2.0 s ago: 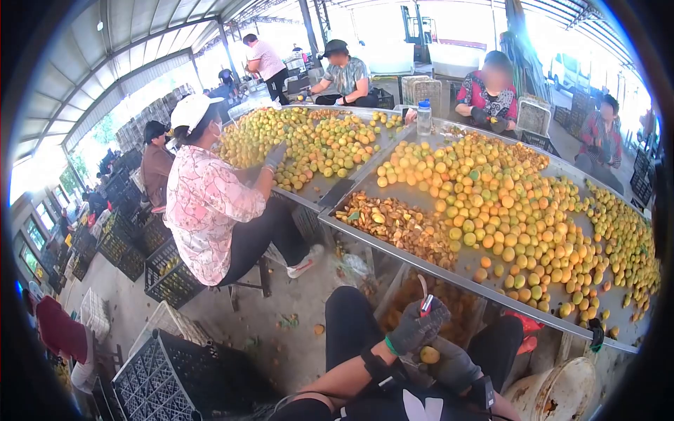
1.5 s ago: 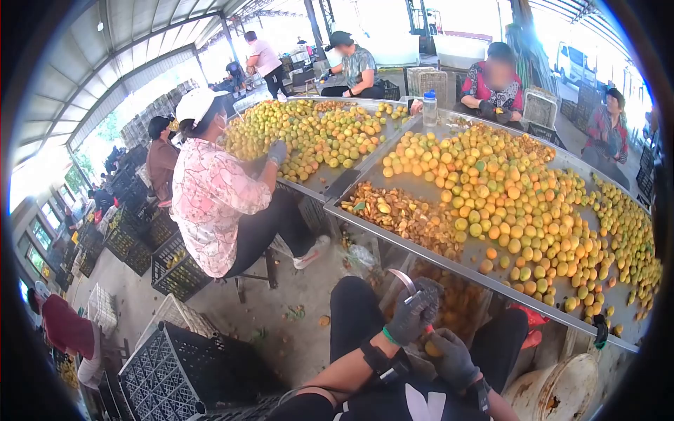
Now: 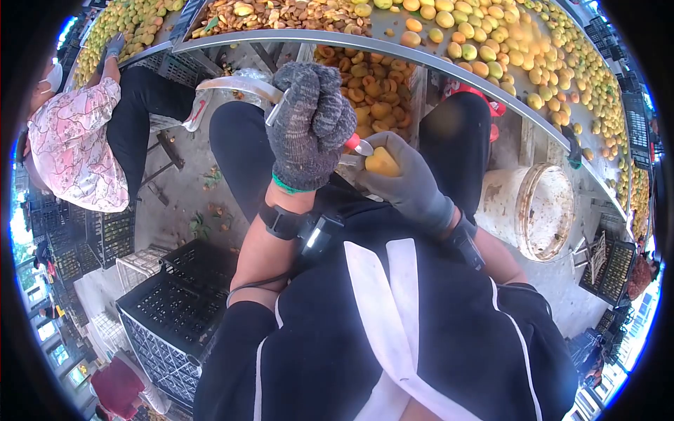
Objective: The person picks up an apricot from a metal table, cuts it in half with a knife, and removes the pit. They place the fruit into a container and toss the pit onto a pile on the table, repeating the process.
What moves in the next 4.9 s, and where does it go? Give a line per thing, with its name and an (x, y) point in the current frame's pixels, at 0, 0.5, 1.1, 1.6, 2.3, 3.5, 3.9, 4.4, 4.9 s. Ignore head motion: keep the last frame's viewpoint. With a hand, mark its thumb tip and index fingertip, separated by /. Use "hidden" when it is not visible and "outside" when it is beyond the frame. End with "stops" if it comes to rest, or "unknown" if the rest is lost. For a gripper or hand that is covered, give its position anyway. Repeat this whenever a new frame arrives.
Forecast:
red-handled curved knife with pitting scoop: (286, 102) (279, 104) (278, 107) (294, 111) (308, 109) (316, 108) (330, 92) (315, 99) (325, 97)
orange apricot half: (382, 163) (382, 167) (382, 169) (378, 178) (376, 177) (377, 171) (372, 164) (372, 166) (374, 155)
left hand: (301, 78)/(321, 79) (297, 84)/(316, 81) (302, 83)/(323, 82) (302, 79)/(328, 77) (329, 80)/(350, 83) (331, 83)/(345, 85) (360, 75)/(370, 84) (341, 73)/(355, 82) (343, 73)/(352, 82)
right hand: (359, 178)/(361, 152) (358, 184)/(359, 155) (356, 186)/(360, 159) (358, 189)/(361, 162) (353, 186)/(362, 153) (355, 180)/(366, 143) (349, 184)/(353, 155) (351, 171)/(363, 142) (351, 162)/(365, 135)

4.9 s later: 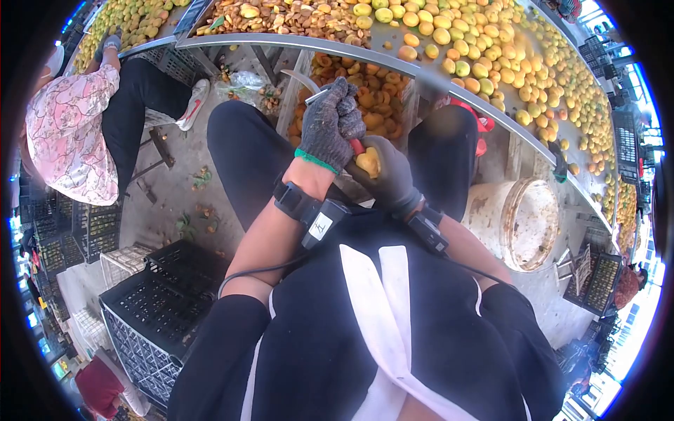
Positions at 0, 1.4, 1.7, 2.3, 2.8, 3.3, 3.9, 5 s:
red-handled curved knife with pitting scoop: (324, 103) (266, 75) (265, 75) (270, 73) (270, 75) (272, 75) (269, 74) (272, 70)
orange apricot half: (368, 162) (357, 26) (351, 24) (360, 29) (370, 35) (376, 41) (373, 67) hidden
left hand: (343, 81)/(352, 90) (268, 49)/(273, 56) (271, 48)/(274, 54) (274, 46)/(277, 54) (276, 47)/(277, 55) (277, 47)/(282, 54) (278, 47)/(280, 53) (274, 45)/(281, 45)
right hand: (345, 167)/(360, 143) outside/(343, 20) outside/(340, 13) (357, 14)/(346, 11) (365, 30)/(373, 5) (365, 22)/(366, 8) (375, 29)/(354, 35) (415, 35)/(413, 23)

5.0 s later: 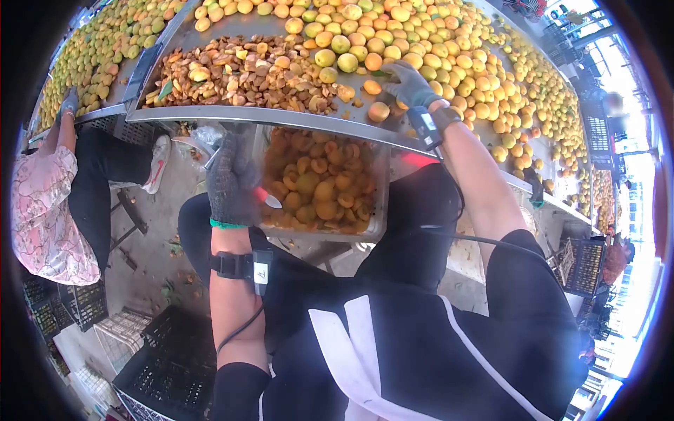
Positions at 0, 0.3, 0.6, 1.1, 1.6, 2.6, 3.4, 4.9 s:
red-handled curved knife with pitting scoop: (234, 172) (235, 171) (238, 172) (261, 189) (282, 181) (312, 200) (374, 242) (380, 256)
whole yellow-green apricot: hidden hidden hidden hidden hidden hidden (408, 246) (405, 264)
left hand: (230, 138)/(238, 137) (235, 136)/(244, 138) (235, 137)/(242, 140) (271, 158)/(272, 167) (302, 169)/(300, 171) (332, 194)/(325, 201) (383, 255)/(380, 247) (378, 276)/(376, 252)
right hand: (385, 85)/(382, 68) (377, 91)/(372, 77) (380, 107)/(372, 93) (421, 117)/(422, 103) (467, 133)/(467, 124) (456, 137)/(460, 118) (402, 239)/(386, 230) (389, 287)/(387, 253)

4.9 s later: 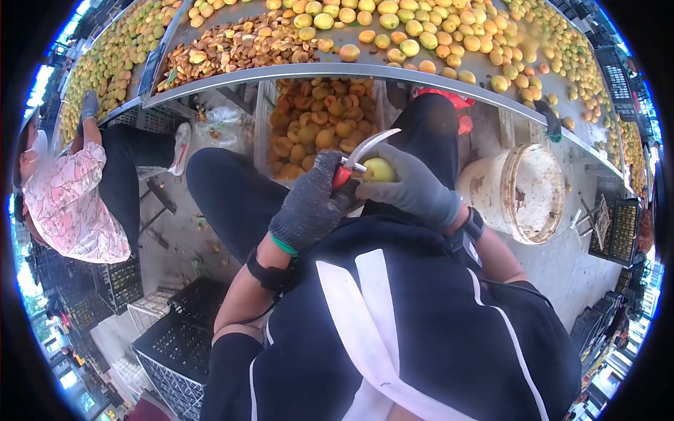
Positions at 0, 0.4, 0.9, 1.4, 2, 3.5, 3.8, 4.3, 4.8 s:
red-handled curved knife with pitting scoop: (350, 165) (355, 180) (350, 174) (352, 181) (345, 170) (349, 199) (334, 188) (346, 190) (334, 190)
whole yellow-green apricot: (378, 172) (375, 183) (375, 174) (373, 186) (366, 175) (391, 165) (382, 167) (378, 165) (367, 156)
left hand: (352, 188)/(344, 160) (352, 194)/(347, 171) (363, 189)/(357, 165) (359, 209)/(357, 181) (348, 200)/(344, 162) (352, 229)/(357, 202) (349, 198)/(331, 179) (351, 205)/(336, 175) (347, 207)/(354, 193)
right hand: (358, 194)/(360, 164) (353, 207)/(358, 181) (365, 188)/(360, 165) (362, 209)/(364, 165) (351, 201)/(349, 167) (369, 173)/(368, 159) (364, 186)/(361, 159) (355, 182)/(361, 161) (352, 185)/(349, 154)

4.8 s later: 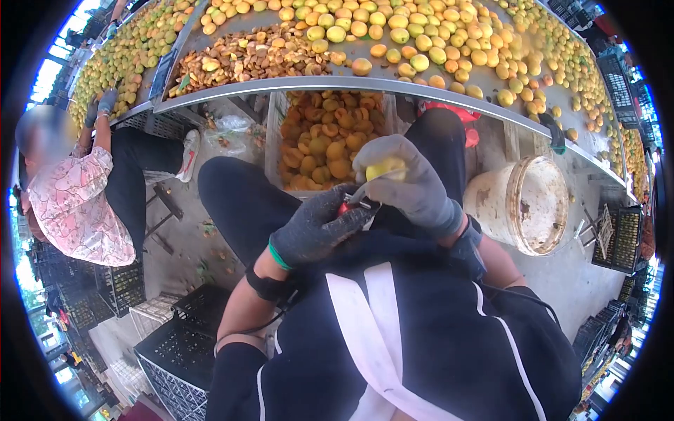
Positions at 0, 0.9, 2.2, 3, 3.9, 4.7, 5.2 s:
red-handled curved knife with pitting scoop: (351, 202) (339, 203) (275, 120) (271, 95) (226, 55) (270, 43) (272, 52)
whole yellow-green apricot: (385, 171) (380, 180) (239, 88) (272, 62) (268, 21) (306, 4) (294, 6)
left hand: (364, 219)/(369, 205) (350, 210)/(346, 194) (293, 116)/(293, 92) (289, 97)/(279, 79) (247, 49)/(244, 54) (280, 41)/(281, 38) (280, 51)/(283, 40)
right hand: (371, 198)/(368, 168) (363, 197)/(363, 167) (226, 120)/(213, 85) (269, 76)/(264, 64) (274, 10)/(260, 11) (287, 25)/(293, 1) (277, 29)/(279, 4)

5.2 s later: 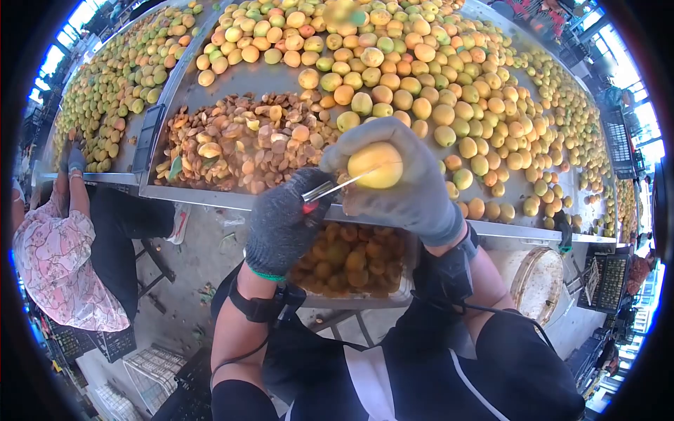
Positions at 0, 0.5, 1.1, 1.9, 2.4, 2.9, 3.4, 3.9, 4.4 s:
red-handled curved knife with pitting scoop: (313, 199) (320, 193) (338, 187) (338, 184) (320, 172) (319, 171) (249, 148) (280, 152) (298, 167)
whole yellow-green apricot: (375, 165) (377, 169) (384, 155) (369, 157) (354, 151) (353, 152) (352, 150) (319, 156) (316, 171)
left hand: (325, 199)/(329, 178) (332, 190)/(332, 169) (350, 190)/(346, 180) (349, 188)/(339, 178) (327, 183)/(322, 165) (325, 177)/(320, 162) (282, 150)/(289, 143) (324, 163)/(307, 134) (347, 195)/(329, 144)
right hand: (343, 208)/(347, 150) (341, 211)/(350, 153) (357, 156)/(369, 124) (342, 177)/(349, 141) (335, 168)/(353, 141) (330, 185)/(346, 157) (335, 176)/(350, 123) (351, 137)/(319, 143) (332, 165)/(323, 166)

